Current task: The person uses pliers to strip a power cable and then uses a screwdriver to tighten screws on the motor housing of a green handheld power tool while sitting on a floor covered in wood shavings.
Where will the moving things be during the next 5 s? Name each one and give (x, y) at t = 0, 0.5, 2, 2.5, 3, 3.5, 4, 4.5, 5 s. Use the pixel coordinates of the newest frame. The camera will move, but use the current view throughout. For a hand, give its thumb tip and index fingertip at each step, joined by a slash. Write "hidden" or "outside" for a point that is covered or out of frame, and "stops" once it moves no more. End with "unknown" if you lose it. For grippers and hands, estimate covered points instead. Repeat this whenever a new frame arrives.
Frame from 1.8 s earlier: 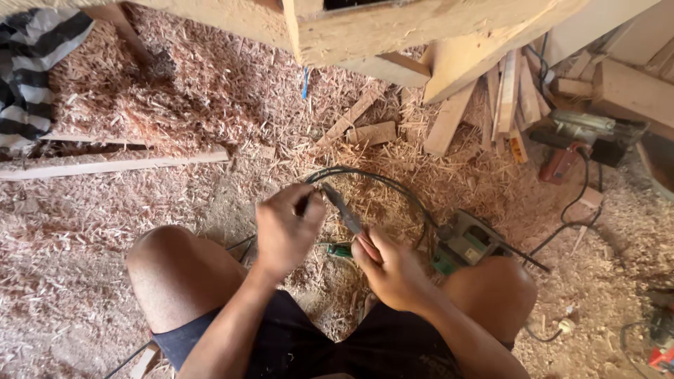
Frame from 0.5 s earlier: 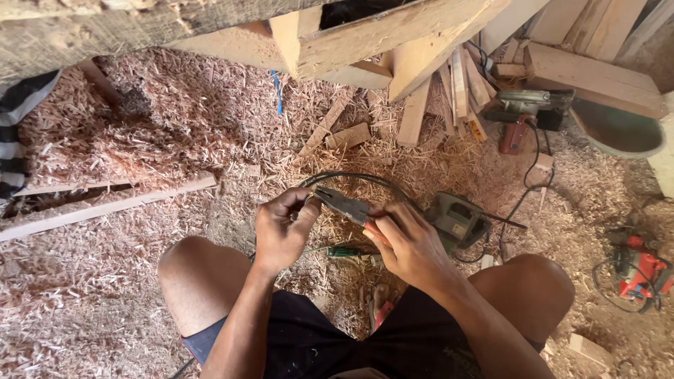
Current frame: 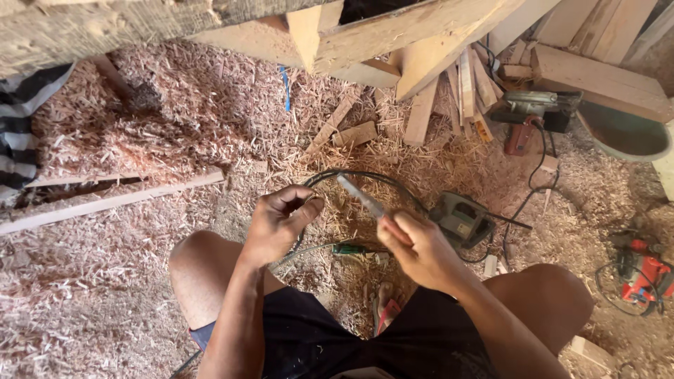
pliers with orange handles: (376, 208) (457, 231) (459, 238) (435, 220) (510, 173) (508, 181) (507, 176) (459, 203) (440, 205)
carbon brush with spring and brass cap: (313, 198) (333, 186) outside hidden hidden hidden hidden hidden hidden
carbon brush with spring and brass cap: hidden hidden outside outside (471, 174) (483, 199) (483, 186) (452, 238) (456, 228)
left hand: (318, 204)/(322, 204) (335, 191)/(343, 187) outside outside (480, 143)/(483, 141) (477, 177)/(474, 177) (481, 212)/(484, 197) (449, 235)/(445, 238) (424, 234)/(433, 240)
right hand: (386, 239)/(385, 239) (481, 258)/(479, 255) (475, 259)/(475, 264) (448, 242)/(448, 246) (504, 215)/(479, 201) (492, 213)/(491, 195) (491, 208)/(488, 195) (460, 243)/(462, 238) (443, 246)/(451, 243)

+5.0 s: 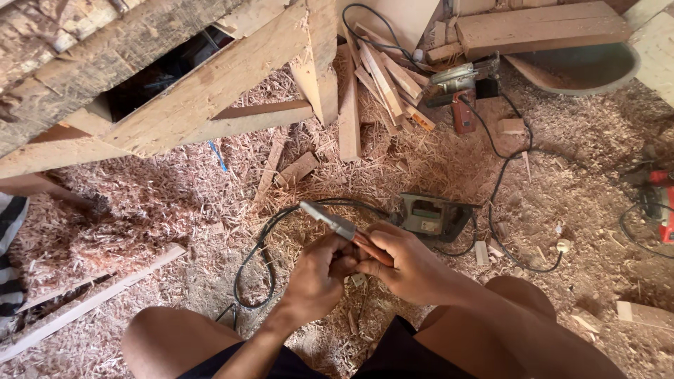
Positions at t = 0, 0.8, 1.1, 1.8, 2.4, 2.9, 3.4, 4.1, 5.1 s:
pliers with orange handles: (347, 231) (367, 213) (364, 209) (374, 244) (377, 244) (382, 237) (379, 246) (364, 248) (350, 245)
carbon brush with spring and brass cap: (359, 251) (363, 232) (354, 229) (322, 214) (317, 210) (312, 215) (317, 212) (300, 213) (301, 213)
left hand: (346, 262)/(353, 266) (359, 246)/(361, 249) (355, 252)/(354, 254) (319, 225)/(326, 226) (320, 223)/(325, 223) (325, 225)/(326, 226) (323, 225)/(328, 229) (310, 224)/(314, 230) (300, 222)/(303, 227)
right hand: (359, 271)/(370, 264) (368, 249)/(371, 244) (365, 246)/(371, 243) (382, 271)/(384, 265) (381, 270)/(395, 270) (388, 250)/(405, 257) (385, 265)/(399, 267) (376, 269)/(388, 270) (362, 271)/(371, 276)

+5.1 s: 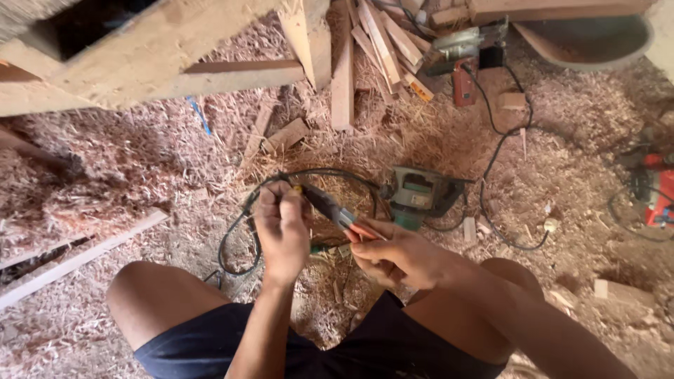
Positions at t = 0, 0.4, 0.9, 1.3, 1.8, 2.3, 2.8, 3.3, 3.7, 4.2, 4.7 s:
pliers with orange handles: (343, 218) (346, 216) (347, 217) (341, 204) (342, 215) (363, 204) (376, 192) (363, 189) (368, 188) (377, 175) (367, 206)
carbon brush with spring and brass cap: (292, 183) (293, 181) (295, 181) (282, 176) (293, 180) (290, 179) (321, 198) (356, 207) (342, 201) (325, 194) (308, 186)
left hand: (290, 193)/(294, 198) (290, 193)/(292, 197) (291, 190)/(293, 193) (288, 189)/(293, 193) (290, 191)/(294, 194) (286, 189)/(293, 192) (312, 203)/(319, 207) (350, 219)/(357, 214) (358, 219)/(366, 211) (364, 219)/(368, 221) (304, 191)/(312, 186)
right hand: (355, 245)/(364, 250) (357, 242)/(364, 243) (355, 236)/(361, 236) (353, 230)/(365, 230) (354, 243)/(362, 243) (369, 230)/(377, 235) (377, 218)/(371, 208) (363, 219)/(361, 201) (366, 221)/(367, 213) (374, 212)/(374, 206) (370, 231)/(371, 225)

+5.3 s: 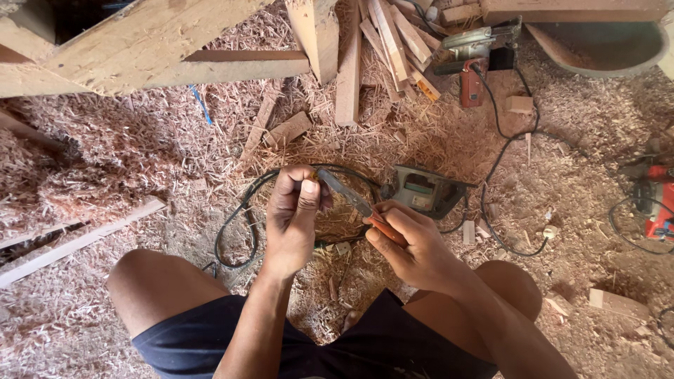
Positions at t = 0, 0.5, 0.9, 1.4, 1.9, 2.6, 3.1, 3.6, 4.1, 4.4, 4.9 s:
pliers with orange handles: (365, 210) (368, 212) (371, 214) (362, 213) (359, 221) (351, 213) (344, 205) (340, 207) (342, 203) (340, 218) (337, 217)
carbon brush with spring and brass cap: (313, 179) (315, 180) (321, 183) (308, 189) (314, 192) (298, 190) (294, 185) (300, 172) (300, 173) (303, 183) (297, 185)
left hand: (313, 185)/(317, 178) (317, 185)/(320, 182) (316, 188)/(324, 186) (303, 190)/(310, 190) (302, 192)/(308, 211) (298, 195)/(300, 206) (291, 191)/(298, 201) (289, 191)/(295, 198) (290, 192)/(295, 207) (292, 192)/(298, 207) (283, 194)/(291, 212)
right hand: (368, 235)/(374, 232) (370, 239)/(385, 240) (372, 242)/(396, 244) (367, 236)/(388, 239) (371, 253)/(380, 256) (361, 236)/(375, 241) (355, 229)/(367, 226) (352, 223)/(365, 220) (355, 219)/(365, 219) (350, 242)/(359, 244) (353, 247)/(356, 239)

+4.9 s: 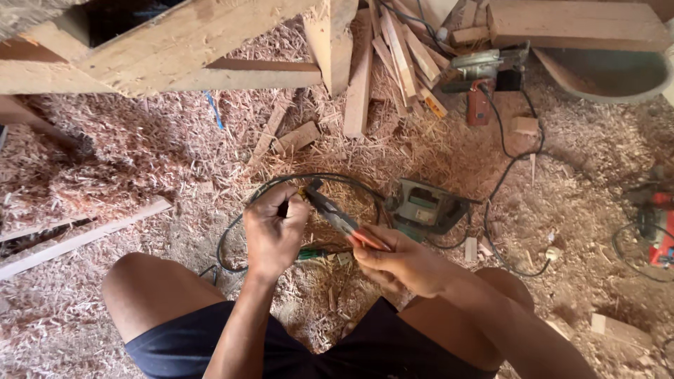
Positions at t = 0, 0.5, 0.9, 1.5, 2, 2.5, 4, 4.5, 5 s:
pliers with orange handles: (345, 223) (341, 228) (342, 229) (388, 170) outside hidden hidden hidden hidden
green and grey electric router: (424, 210) (424, 210) (424, 210) (424, 210) (424, 210) (424, 210) (424, 210) (429, 209) (413, 235)
carbon brush with spring and brass cap: (310, 188) (306, 189) (305, 194) (299, 183) (279, 194) (242, 197) (373, 254) (466, 232) (459, 227)
left hand: (296, 196)/(301, 214) (293, 200)/(298, 216) (290, 201)/(300, 214) (285, 198)/(294, 213) (268, 212)/(274, 228) (233, 219)/(244, 228) (365, 260)/(367, 268) (392, 220)/(400, 198) (386, 246)/(373, 254)
right hand: (359, 253)/(363, 246) (352, 255)/(359, 255) (353, 264)/(360, 263) (389, 195)/(382, 184) outside outside (374, 275)/(373, 255) (474, 233)/(475, 230) (461, 228)/(458, 223)

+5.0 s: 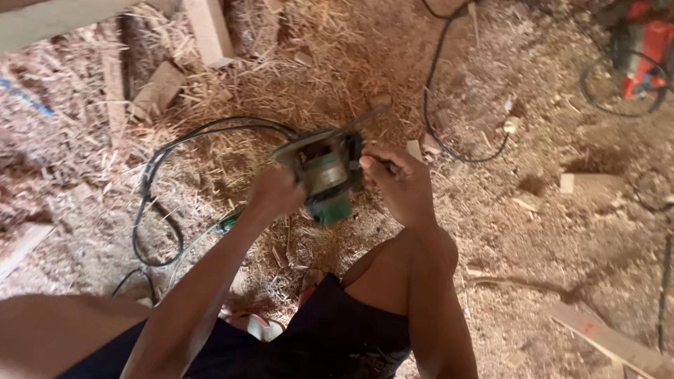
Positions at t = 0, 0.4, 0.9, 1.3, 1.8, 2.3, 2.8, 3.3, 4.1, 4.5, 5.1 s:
green and grey electric router: (321, 174) (217, 232) (199, 216) (209, 208) (204, 208) (208, 205) (187, 213) (186, 211) (175, 216) (184, 216) (188, 219)
carbon brush with spring and brass cap: (363, 158) (320, 163) (256, 210) (257, 201) (243, 200) (250, 207) (274, 202) (279, 208) (260, 209) (259, 208) (270, 208)
left hand: (303, 184)/(291, 197) (217, 245)/(207, 260) (198, 204)/(192, 227) (209, 181)/(203, 188) (208, 180)/(194, 191) (222, 188)/(216, 200) (217, 202)/(194, 199) (215, 208)/(190, 206) (200, 206)/(176, 207) (200, 204)/(185, 202) (217, 207)/(186, 203)
right hand: (365, 160)/(362, 152) (325, 172)/(326, 166) (266, 210)/(264, 208) (256, 201)/(259, 195) (244, 203)/(248, 193) (254, 212)/(259, 203) (279, 199)/(280, 198) (282, 210)/(280, 202) (267, 216)/(261, 207) (264, 214)/(259, 206) (275, 215)/(273, 208)

